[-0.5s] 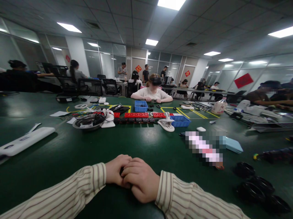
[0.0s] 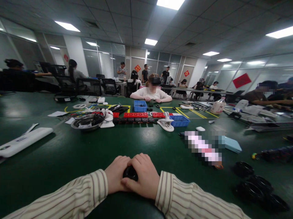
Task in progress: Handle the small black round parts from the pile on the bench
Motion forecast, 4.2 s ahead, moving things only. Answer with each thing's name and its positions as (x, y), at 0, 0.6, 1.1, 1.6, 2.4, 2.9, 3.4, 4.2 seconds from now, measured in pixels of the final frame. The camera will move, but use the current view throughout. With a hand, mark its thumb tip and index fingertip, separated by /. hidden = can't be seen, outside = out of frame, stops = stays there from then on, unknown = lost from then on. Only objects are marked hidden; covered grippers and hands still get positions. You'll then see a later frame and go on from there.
black round threaded part: (130, 175) (127, 182) (128, 179) (130, 181) (123, 177) (128, 179) (128, 183) (130, 177)
black round ring nut: (131, 172) (130, 175) (129, 178) (130, 179) (129, 177) (129, 177) (129, 181) (132, 175)
left hand: (133, 187)/(132, 171) (131, 192)/(138, 172) (129, 187)/(133, 174) unknown
right hand: (123, 181)/(129, 170) (129, 192)/(121, 181) (129, 186)/(125, 178) (125, 192)/(124, 177) (130, 194)/(124, 191) (124, 185)/(126, 174) (124, 194)/(120, 178) (133, 178)/(129, 162)

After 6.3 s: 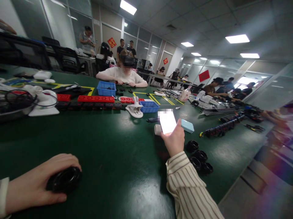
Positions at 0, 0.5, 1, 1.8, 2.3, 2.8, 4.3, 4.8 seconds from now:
black round threaded part: hidden (66, 180) (66, 179) (55, 181) (66, 174) (48, 182) (60, 181) (59, 182)
black round ring nut: hidden (70, 175) (70, 175) (52, 181) (65, 172) hidden (58, 178) (58, 179)
smartphone with lit screen: (168, 124) (164, 128) (165, 129) (166, 131) stops
right hand: (163, 132)/(181, 120) (159, 131)/(175, 122) unknown

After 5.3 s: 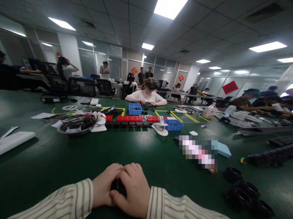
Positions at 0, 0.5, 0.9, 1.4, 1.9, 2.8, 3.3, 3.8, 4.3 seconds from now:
black round threaded part: (118, 187) (116, 198) (118, 186) (117, 194) (118, 188) (118, 187) (118, 182) (119, 182) (119, 178)
black round ring nut: (119, 185) (120, 184) (120, 183) (118, 193) (119, 185) (119, 184) (150, 158) (150, 168) (143, 176)
left hand: (120, 201)/(127, 183) (120, 208)/(130, 178) (118, 197)/(124, 182) (118, 205)/(129, 179) (117, 198)/(122, 183) (120, 199)/(123, 182) (119, 198)/(126, 176) (122, 196)/(128, 174) (122, 190)/(128, 169)
right hand: (113, 194)/(117, 183) (105, 212)/(109, 190) (113, 192)/(119, 180) (110, 210)/(109, 186) (113, 195)/(115, 181) (111, 198)/(117, 180) (147, 161)/(149, 153) (148, 164)/(150, 168) (146, 179)/(143, 176)

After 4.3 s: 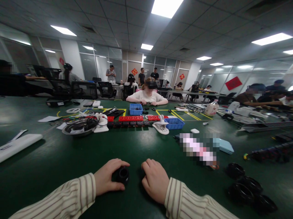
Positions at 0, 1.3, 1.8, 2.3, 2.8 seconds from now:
black round ring nut: (143, 173) (145, 171) (145, 170) (145, 170) (150, 165)
right hand: (147, 176)/(144, 172) (143, 173)/(144, 172) (143, 173)/(144, 171) (142, 172)/(142, 170) (153, 154)/(150, 159)

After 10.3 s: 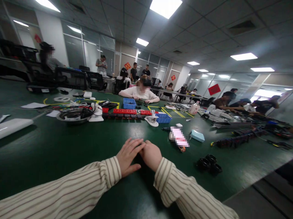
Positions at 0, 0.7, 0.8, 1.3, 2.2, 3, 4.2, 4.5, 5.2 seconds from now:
black round threaded part: (142, 152) (119, 146) (119, 147) (119, 146) (118, 146) (118, 146) (116, 151) (117, 147) (119, 150)
smartphone with lit screen: (179, 137) (179, 137) (179, 137) (179, 137) (179, 134) (176, 131) (179, 133) stops
left hand: (141, 166)/(144, 145) (120, 151)/(118, 145) (120, 151)/(118, 146) (120, 151)/(118, 146) (120, 151)/(118, 146) (120, 151)/(118, 146) (117, 157)/(119, 151) (117, 155)/(118, 147) (122, 161)/(121, 145)
right hand: (139, 149)/(140, 148) (129, 140)/(130, 131) (140, 138)/(140, 133) (162, 136)/(163, 135) (173, 131)/(191, 128) (172, 133)/(183, 124) (117, 156)/(113, 147) (113, 149)/(118, 141) (114, 154)/(117, 141)

